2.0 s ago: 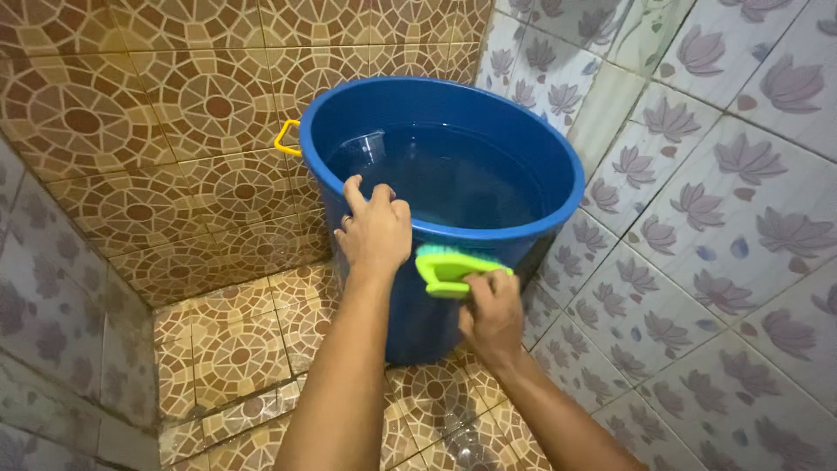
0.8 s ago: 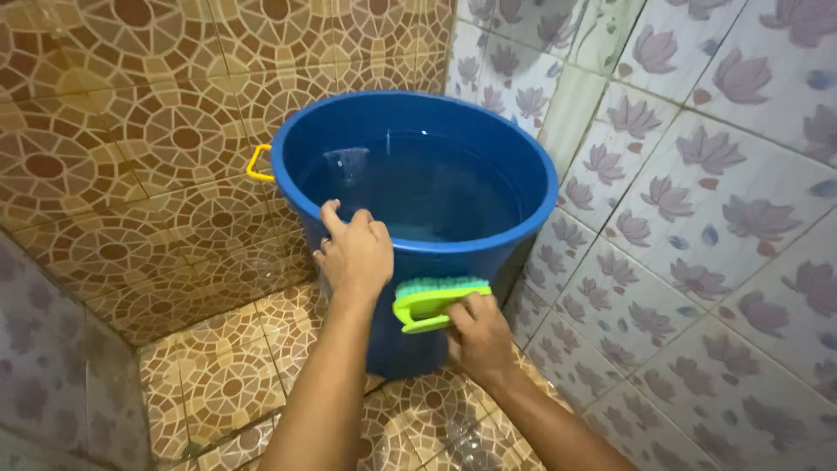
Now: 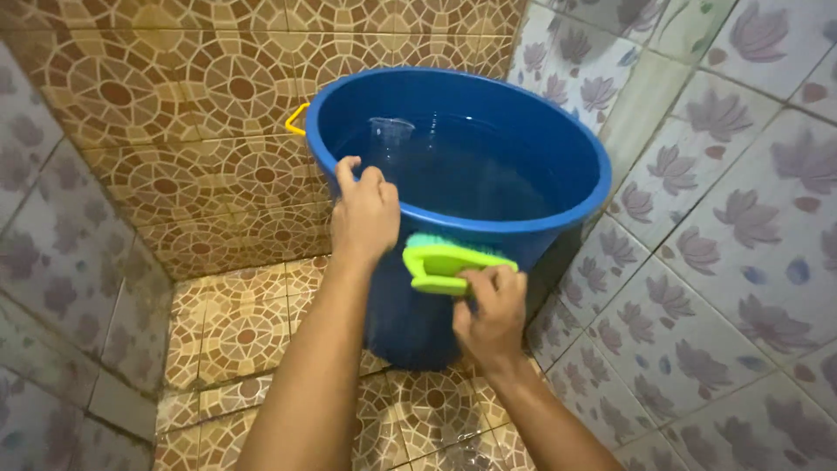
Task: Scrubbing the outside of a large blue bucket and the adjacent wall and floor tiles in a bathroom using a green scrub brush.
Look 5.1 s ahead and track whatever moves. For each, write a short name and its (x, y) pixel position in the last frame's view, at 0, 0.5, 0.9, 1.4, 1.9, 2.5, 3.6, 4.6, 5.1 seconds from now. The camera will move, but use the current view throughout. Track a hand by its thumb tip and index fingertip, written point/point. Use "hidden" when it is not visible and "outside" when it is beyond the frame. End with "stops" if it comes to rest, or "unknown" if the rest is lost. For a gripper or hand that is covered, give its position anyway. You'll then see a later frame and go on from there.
green scrub brush: (458, 263) (441, 331) (480, 283) (510, 266) (439, 337) (442, 315) (448, 331) (430, 345) (510, 260)
left hand: (385, 182)/(383, 183) (388, 186)/(383, 184) (392, 208)/(358, 175) (391, 312)/(392, 297) (390, 321)/(390, 309) (392, 326)/(392, 305) (391, 333)/(392, 319) (385, 360)/(382, 344) (385, 353)/(385, 335)
right hand: (462, 299)/(458, 274) (452, 359)/(445, 343) (491, 320)/(484, 303) (512, 293)/(514, 275) (447, 361)/(447, 345) (445, 340)/(450, 332) (456, 346)/(459, 330) (440, 365)/(441, 359) (504, 285)/(517, 257)

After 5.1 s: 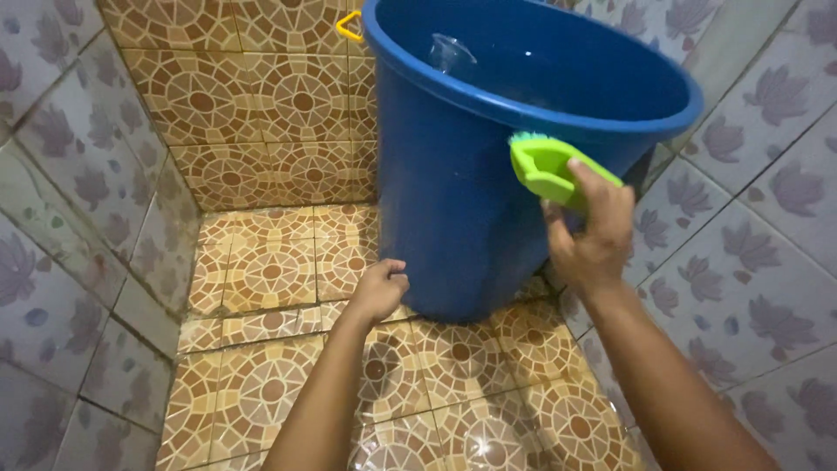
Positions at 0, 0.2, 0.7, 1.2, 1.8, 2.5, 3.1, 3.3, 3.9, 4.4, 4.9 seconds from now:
green scrub brush: (562, 171) (516, 220) (472, 267) (542, 201) (513, 255) (498, 276) (573, 193) (532, 262) (592, 176) (507, 275) (576, 181)
left hand: (404, 279)/(404, 264) (403, 278)/(403, 262) (414, 273)/(412, 261) (421, 262)/(418, 251) (427, 258)/(422, 246) (441, 260)/(435, 235) (449, 248)/(434, 207) (451, 248)/(435, 208) (449, 248)/(431, 207) (452, 249)/(429, 204) (448, 243)/(425, 198)
right hand: (550, 202)/(573, 164) (519, 241)/(515, 223) (483, 285)/(472, 266) (549, 231)/(549, 215) (533, 277)/(525, 264) (507, 296)/(508, 287) (584, 230)/(582, 220) (546, 284)/(545, 276) (587, 209)/(595, 197) (520, 295)/(518, 286) (576, 215)/(582, 203)

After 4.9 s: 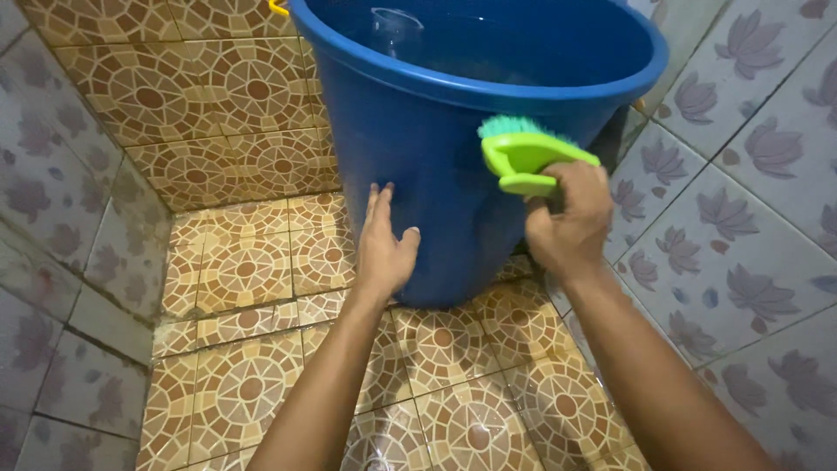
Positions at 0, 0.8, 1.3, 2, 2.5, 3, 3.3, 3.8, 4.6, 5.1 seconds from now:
green scrub brush: (536, 154) (472, 263) (487, 207) (421, 166) (378, 201) (383, 135) (349, 157) (366, 151) (379, 263) (351, 151)
left hand: (412, 230)/(385, 183) (410, 233)/(383, 187) (405, 240)/(384, 201) (426, 164)/(394, 167) (370, 190)/(363, 189) (385, 105)/(356, 118) (346, 133)/(311, 135) (365, 134)/(325, 134) (377, 251)/(352, 255) (361, 140)/(324, 132)
right hand: (540, 191)/(544, 178) (487, 285)/(488, 282) (496, 233)/(480, 198) (429, 213)/(437, 179) (437, 99)/(432, 73) (457, 54)/(472, 88) (460, 53)/(471, 90) (460, 52)/(473, 88) (468, 52)/(487, 97) (467, 55)/(483, 103)

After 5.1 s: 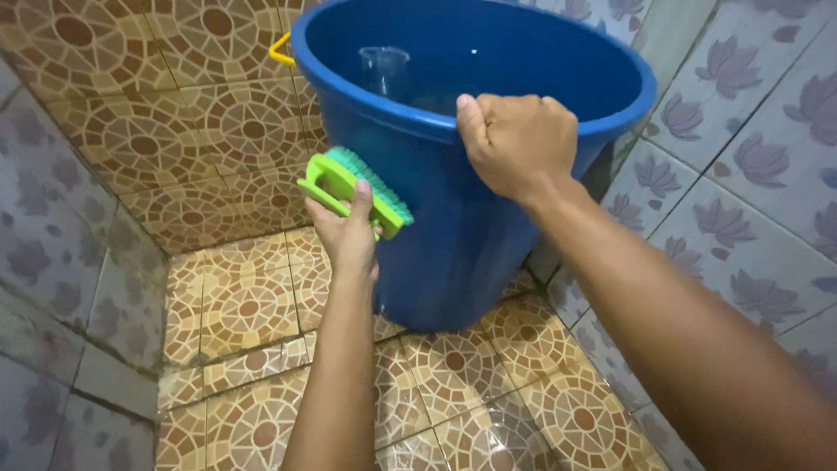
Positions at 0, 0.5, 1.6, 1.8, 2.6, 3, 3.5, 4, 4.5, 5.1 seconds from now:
green scrub brush: (356, 192) (377, 307) (361, 195) (363, 262) (370, 252) (378, 154) (377, 285) (392, 329) (389, 193) (444, 267)
left hand: (365, 182)/(327, 174) (378, 301)/(358, 296) (363, 183)/(322, 177) (359, 252)/(340, 242) (362, 244)/(345, 238) (383, 151)/(343, 143) (376, 285)/(368, 278) (395, 321)/(388, 319) (400, 203)/(353, 182) (451, 283)/(454, 275)

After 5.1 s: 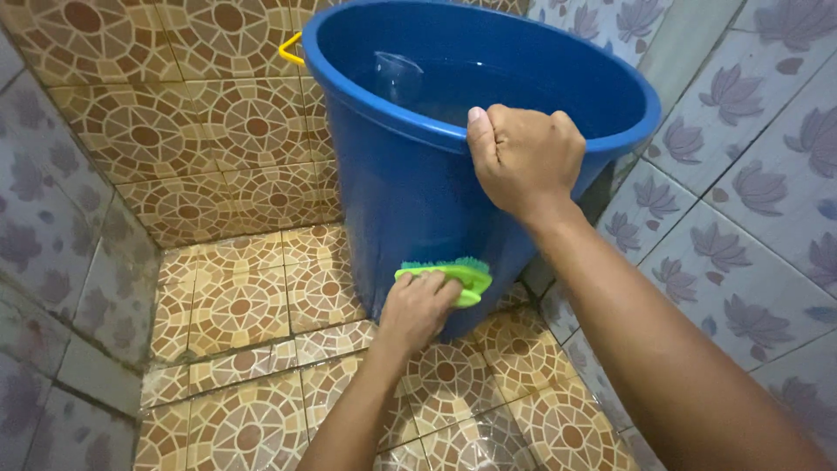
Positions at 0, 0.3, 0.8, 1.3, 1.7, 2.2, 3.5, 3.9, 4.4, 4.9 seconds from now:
green scrub brush: (445, 279) (450, 245) (454, 289) (450, 223) (439, 283) (413, 200) (449, 291) (475, 261) (466, 317) (547, 265)
left hand: (451, 295)/(454, 288) (469, 272)/(457, 235) (463, 307)/(472, 302) (460, 241)/(462, 235) (447, 303)/(448, 301) (424, 225)/(421, 219) (462, 311)/(464, 297) (482, 283)/(492, 274) (479, 326)/(463, 307) (557, 258)/(549, 253)
right hand: (476, 108)/(496, 146) (476, 106)/(496, 147) (478, 109)/(499, 151) (474, 111)/(494, 151) (475, 111)/(494, 152) (474, 112)/(493, 151) (471, 115)/(490, 149) (465, 120)/(485, 152) (462, 173)/(470, 157) (533, 313)/(559, 273)

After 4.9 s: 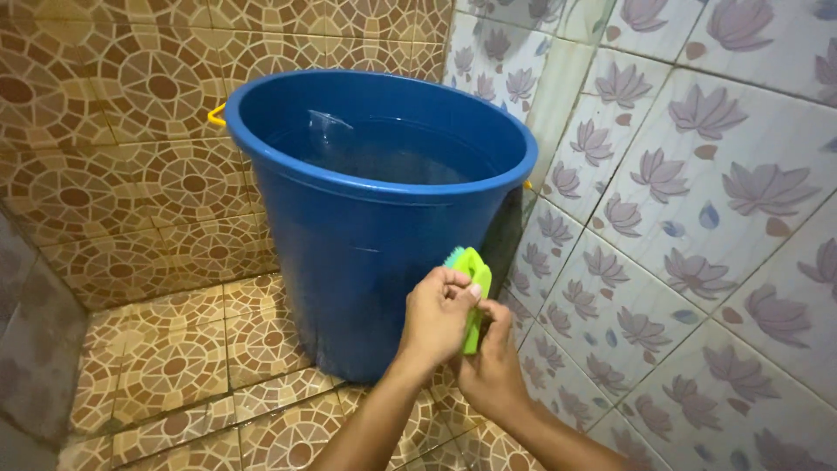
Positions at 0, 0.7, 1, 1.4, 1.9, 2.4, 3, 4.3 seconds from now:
green scrub brush: (468, 296) (474, 283) (496, 231) (487, 271) (479, 289) (500, 270) (497, 267) (496, 254)
left hand: (475, 288)/(468, 284) (475, 184)/(450, 193) (478, 180)/(455, 190) (483, 173)/(460, 182) (492, 166)/(472, 182) (488, 164)/(474, 185) (493, 160)/(478, 177) (511, 174)/(484, 171)
right hand: (462, 345)/(479, 302) (468, 277)/(500, 270) (489, 233)/(509, 224) (482, 267)/(494, 262) (477, 283)/(495, 282) (494, 268)/(515, 263) (498, 263)/(516, 257) (500, 236)/(500, 249)

